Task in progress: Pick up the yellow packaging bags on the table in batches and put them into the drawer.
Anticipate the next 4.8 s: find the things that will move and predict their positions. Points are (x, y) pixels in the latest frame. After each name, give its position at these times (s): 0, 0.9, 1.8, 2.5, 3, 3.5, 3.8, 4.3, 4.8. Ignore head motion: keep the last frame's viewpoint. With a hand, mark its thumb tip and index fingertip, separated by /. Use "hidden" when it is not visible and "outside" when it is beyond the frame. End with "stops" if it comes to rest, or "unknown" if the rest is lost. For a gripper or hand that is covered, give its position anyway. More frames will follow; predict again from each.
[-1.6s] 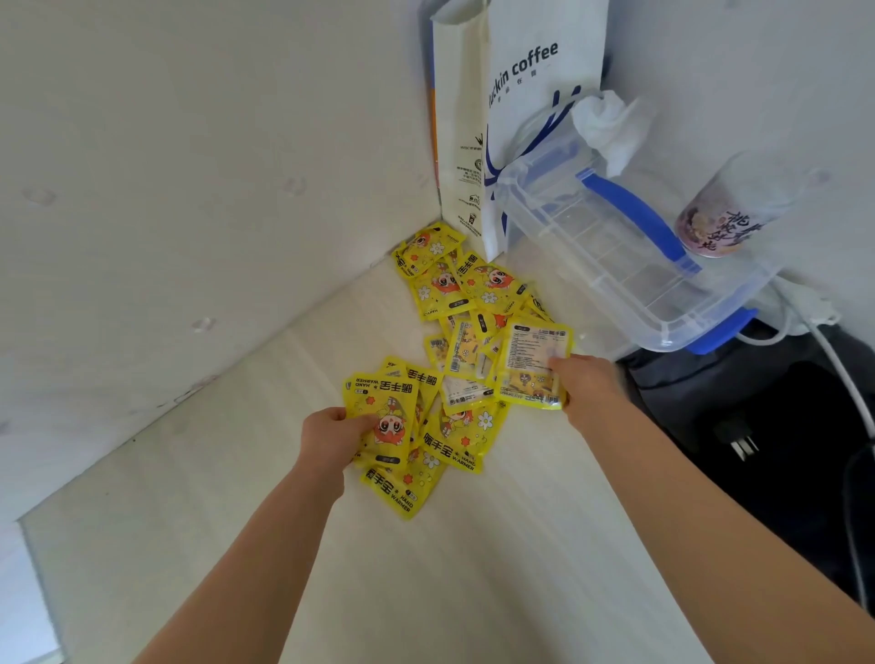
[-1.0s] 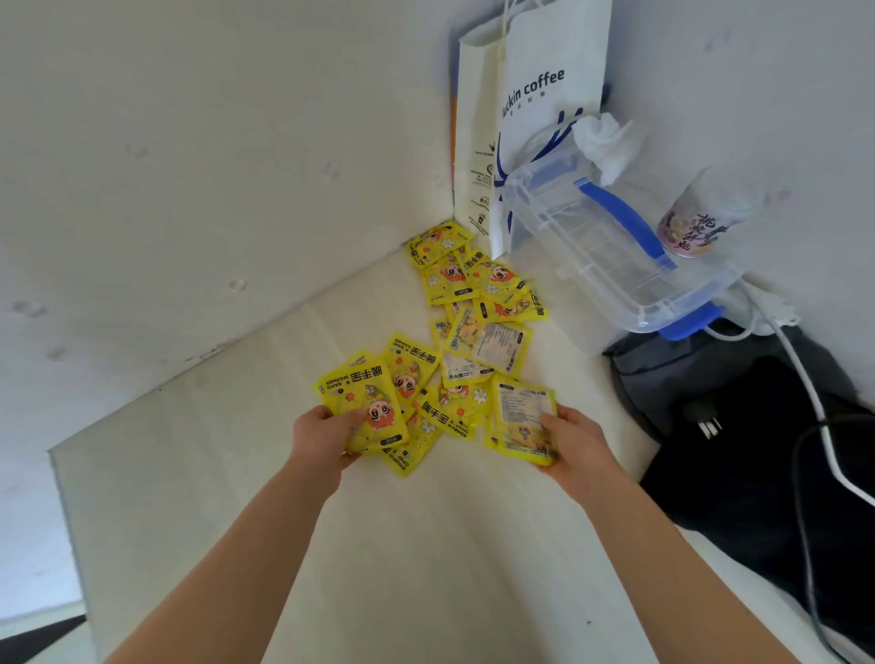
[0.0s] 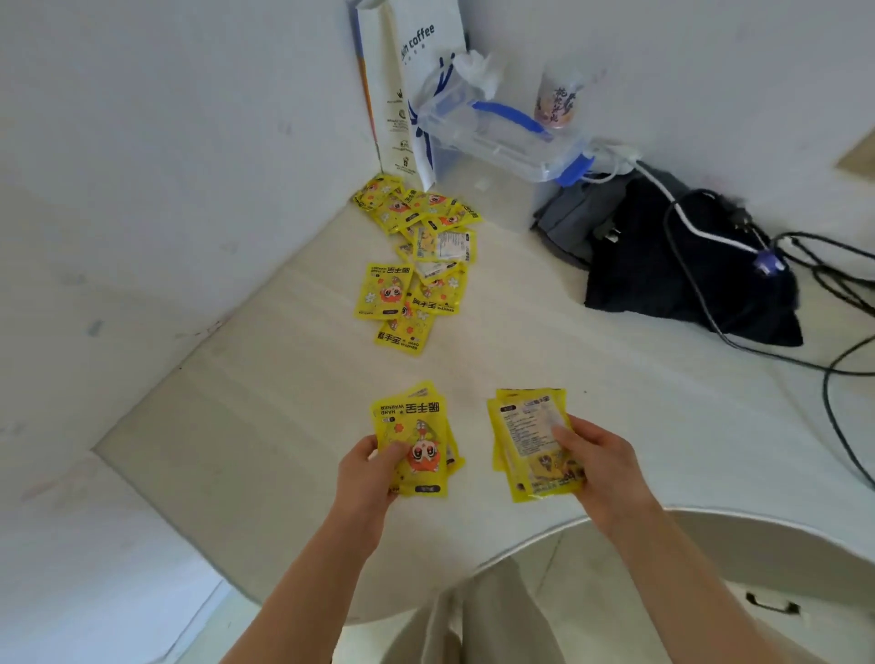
bunch of yellow hand-warmer packets: (414, 442) outside outside outside outside outside outside outside outside
bunch of yellow hand-warmer packets: (536, 444) outside outside outside outside outside outside outside outside
left hand: (407, 449)/(408, 439) outside outside outside outside outside outside outside outside
right hand: (552, 430)/(544, 421) outside outside outside outside outside outside outside outside

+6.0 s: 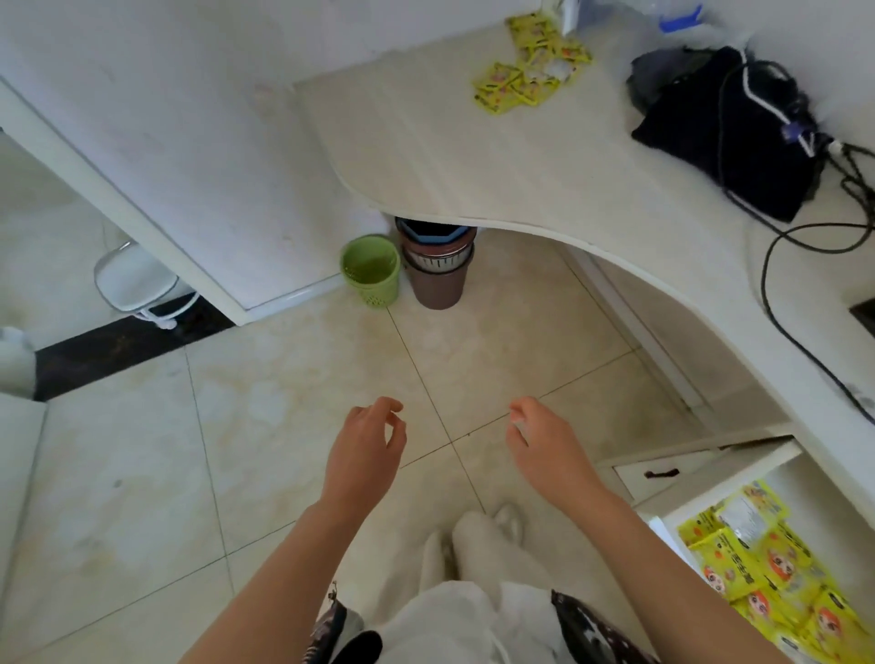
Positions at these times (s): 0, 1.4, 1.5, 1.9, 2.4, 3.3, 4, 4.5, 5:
bunch of yellow hand-warmer packets: (498, 85) (498, 85) (498, 85) (498, 85) (498, 85) (469, 97) (488, 83) (502, 105) (502, 109)
bunch of yellow hand-warmer packets: (535, 88) (535, 88) (535, 88) (535, 88) (535, 88) (539, 104) (564, 59) (549, 80) (549, 100)
left hand: (400, 416)/(402, 404) (441, 105)/(444, 102) (443, 101)/(447, 98) (458, 86)/(460, 88) (478, 66)/(472, 66) (480, 84)/(458, 73) (497, 72)/(491, 70) (504, 88)/(490, 89) (500, 94)/(490, 88)
right hand: (513, 419)/(509, 400) (510, 106)/(512, 104) (512, 103)/(515, 102) (531, 86)/(532, 92) (542, 82)/(548, 94) (542, 103)/(568, 97) (571, 49)/(568, 58) (554, 66)/(564, 68) (552, 89)/(567, 93)

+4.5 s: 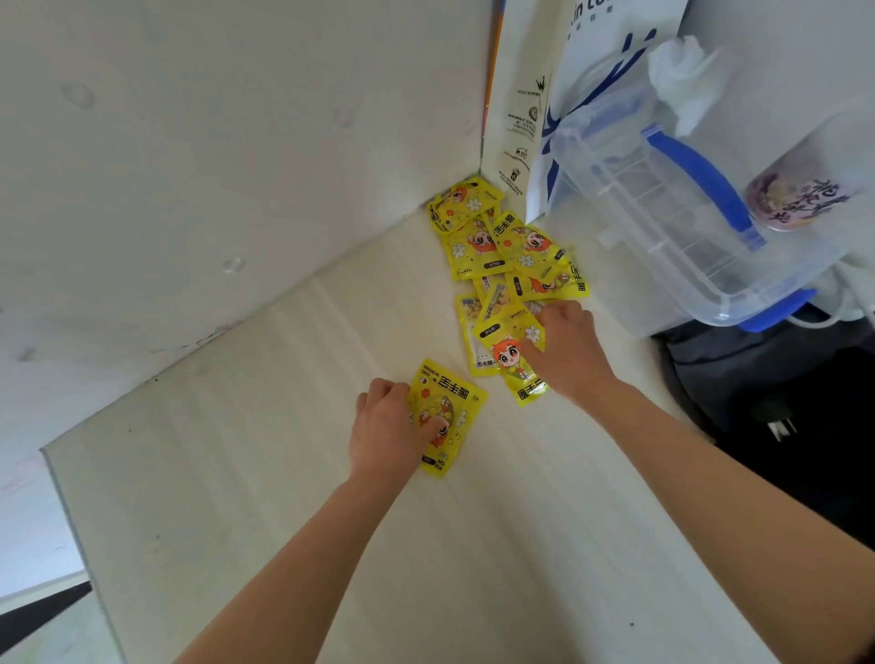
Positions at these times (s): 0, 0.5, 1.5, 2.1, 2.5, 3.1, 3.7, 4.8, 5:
bunch of yellow hand-warmer packets: (442, 415) (443, 428) (458, 372) (482, 346) (469, 357) (439, 377) (423, 396) (387, 661) outside
bunch of yellow hand-warmer packets: (517, 353) (523, 408) (563, 338) (547, 271) (548, 273) (534, 267) (563, 325) outside outside
left hand: (441, 417)/(414, 407) (435, 436)/(414, 408) (471, 384)/(458, 361) (502, 350)/(491, 334) (484, 360)/(473, 345) (450, 383)/(441, 367) (433, 399)/(427, 385) outside/(398, 647) outside
right hand: (523, 340)/(539, 320) (527, 401)/(553, 384) (563, 332)/(565, 320) (540, 270)/(548, 259) (544, 270)/(550, 263) (531, 262)/(535, 251) (572, 320)/(574, 314) outside outside

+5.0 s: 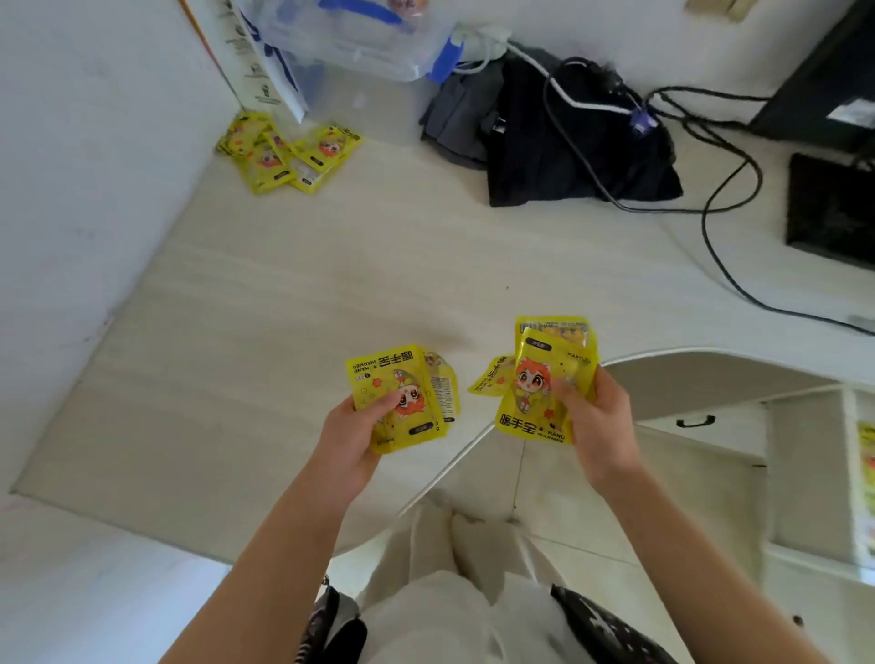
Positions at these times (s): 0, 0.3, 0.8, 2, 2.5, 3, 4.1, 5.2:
bunch of yellow hand-warmer packets: (399, 398) (494, 443) (769, 651) outside outside outside outside hidden
bunch of yellow hand-warmer packets: (545, 381) (657, 461) outside outside outside outside outside hidden
left hand: (404, 397)/(405, 384) (493, 438)/(490, 422) (736, 626)/(733, 605) outside outside outside outside outside
right hand: (555, 380)/(549, 365) (656, 455)/(653, 438) outside outside outside outside outside (634, 592)/(605, 558)

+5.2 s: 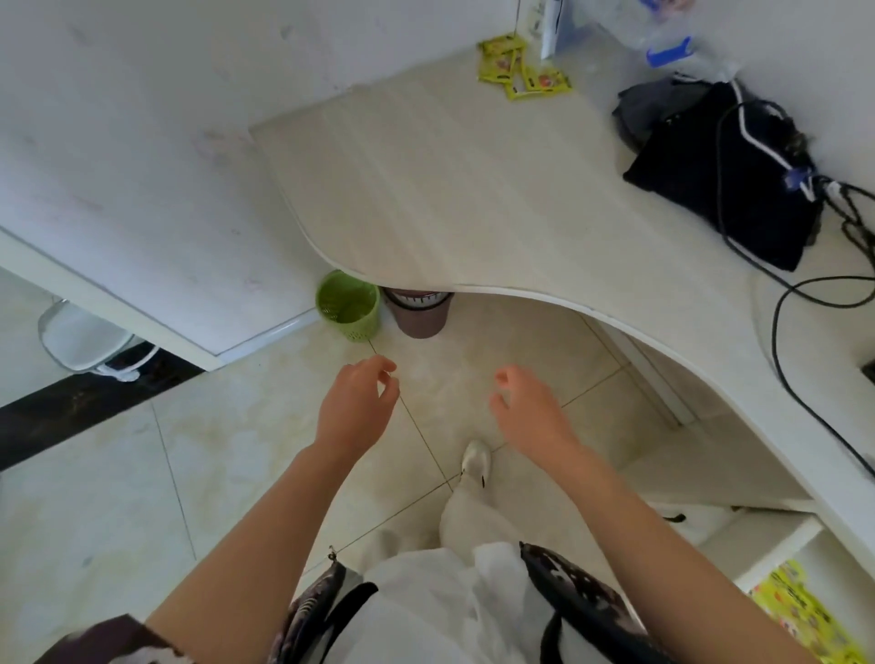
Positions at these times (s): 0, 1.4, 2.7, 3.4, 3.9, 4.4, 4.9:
bunch of yellow hand-warmer packets: (496, 67) (496, 67) (483, 71) (472, 75) (513, 41) (503, 68) (474, 93)
bunch of yellow hand-warmer packets: (543, 82) (543, 82) (536, 94) (535, 90) (530, 97) (531, 105) (538, 116)
left hand: (392, 373)/(392, 362) (453, 98)/(454, 89) (491, 83)/(483, 91) (478, 74)/(468, 56) (511, 41)/(506, 31) (501, 67)/(493, 56) (474, 93)/(464, 83)
right hand: (497, 389)/(498, 373) (559, 126)/(561, 128) (544, 94)/(546, 73) (540, 86)/(547, 85) (535, 89)/(536, 79) (530, 96)/(534, 88) (537, 110)/(542, 104)

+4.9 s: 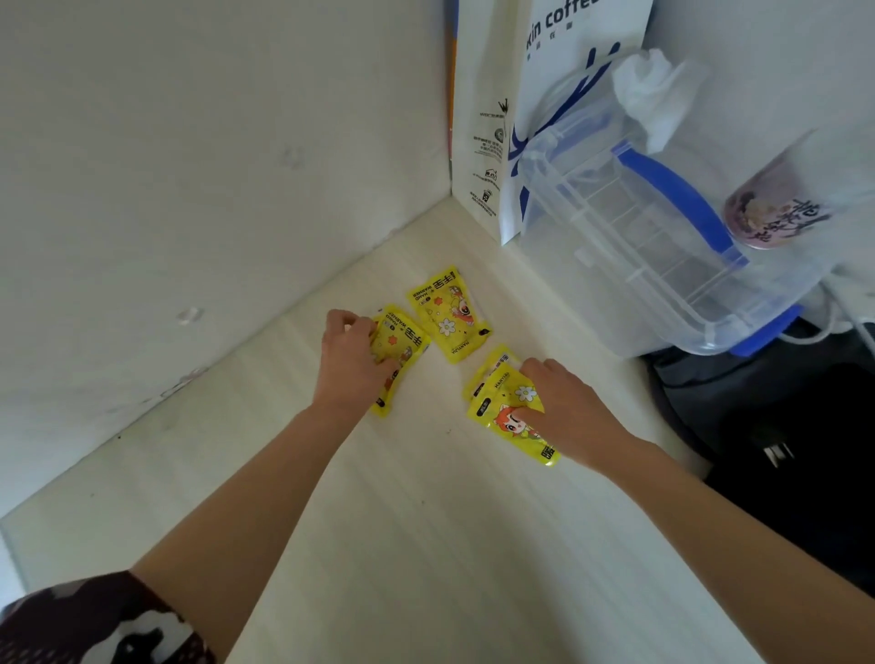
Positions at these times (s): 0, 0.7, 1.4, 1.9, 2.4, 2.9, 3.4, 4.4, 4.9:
bunch of yellow hand-warmer packets: (395, 353) (387, 343) (361, 442) outside outside outside outside outside outside
bunch of yellow hand-warmer packets: (513, 408) (458, 316) (469, 400) outside outside outside hidden hidden outside
left hand: (396, 362)/(376, 337) (401, 339)/(376, 330) (381, 424)/(354, 414) (383, 598)/(359, 582) outside outside outside outside outside
right hand: (511, 407)/(517, 376) (454, 309)/(467, 308) (471, 386)/(483, 375) (517, 623)/(524, 601) outside outside outside outside outside

